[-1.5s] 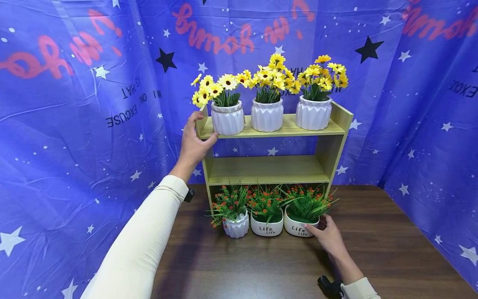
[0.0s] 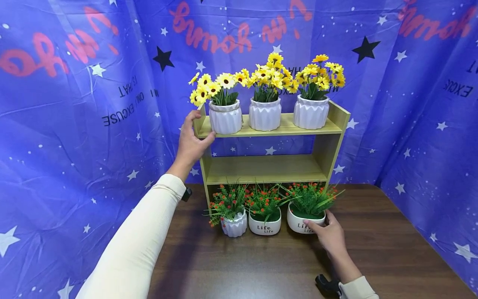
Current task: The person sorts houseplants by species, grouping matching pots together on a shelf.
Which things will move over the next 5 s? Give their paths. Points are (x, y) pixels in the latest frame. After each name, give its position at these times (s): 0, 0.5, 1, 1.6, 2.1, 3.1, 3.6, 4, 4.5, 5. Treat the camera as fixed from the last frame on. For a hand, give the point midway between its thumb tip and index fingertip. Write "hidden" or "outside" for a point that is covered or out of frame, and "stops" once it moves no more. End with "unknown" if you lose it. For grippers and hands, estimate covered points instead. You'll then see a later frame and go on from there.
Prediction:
wide white Life pot with orange flowers: (306, 214) (313, 209) (314, 183) (302, 167) (298, 162) (297, 158) stops
right hand: (316, 215) (324, 207) (325, 184) (312, 167) (308, 161) (310, 156) (317, 175) (306, 196) (283, 213) (274, 218)

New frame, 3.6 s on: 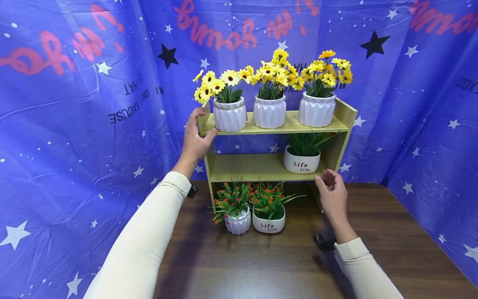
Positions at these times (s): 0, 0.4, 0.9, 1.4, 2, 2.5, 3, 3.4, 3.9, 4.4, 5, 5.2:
white Life pot with orange flowers: (269, 215) (269, 215) (269, 215) (269, 214) (270, 213) (275, 213) (283, 209) (285, 194) (277, 175) (270, 167) (266, 162) (265, 161)
right hand: (322, 173) (310, 195) (287, 212) (278, 216) (278, 213) (284, 213) (294, 209) (298, 197) (289, 177) (279, 167) (274, 160) (273, 160)

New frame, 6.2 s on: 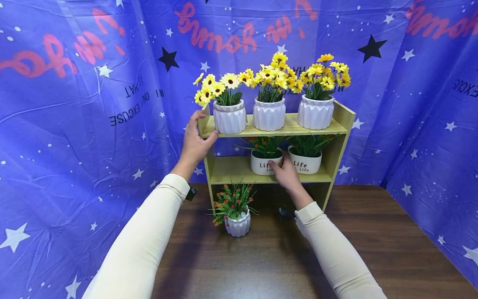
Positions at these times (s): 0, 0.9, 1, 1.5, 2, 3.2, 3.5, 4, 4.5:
ribbed white pot with orange flowers: (237, 216) (237, 216) (237, 216) (237, 216) (237, 216) (237, 217) (237, 217) (239, 215) (242, 201)
right hand: (276, 154) (280, 159) (280, 163) (270, 196) (254, 212) (239, 216) (240, 217) (242, 216) (247, 202)

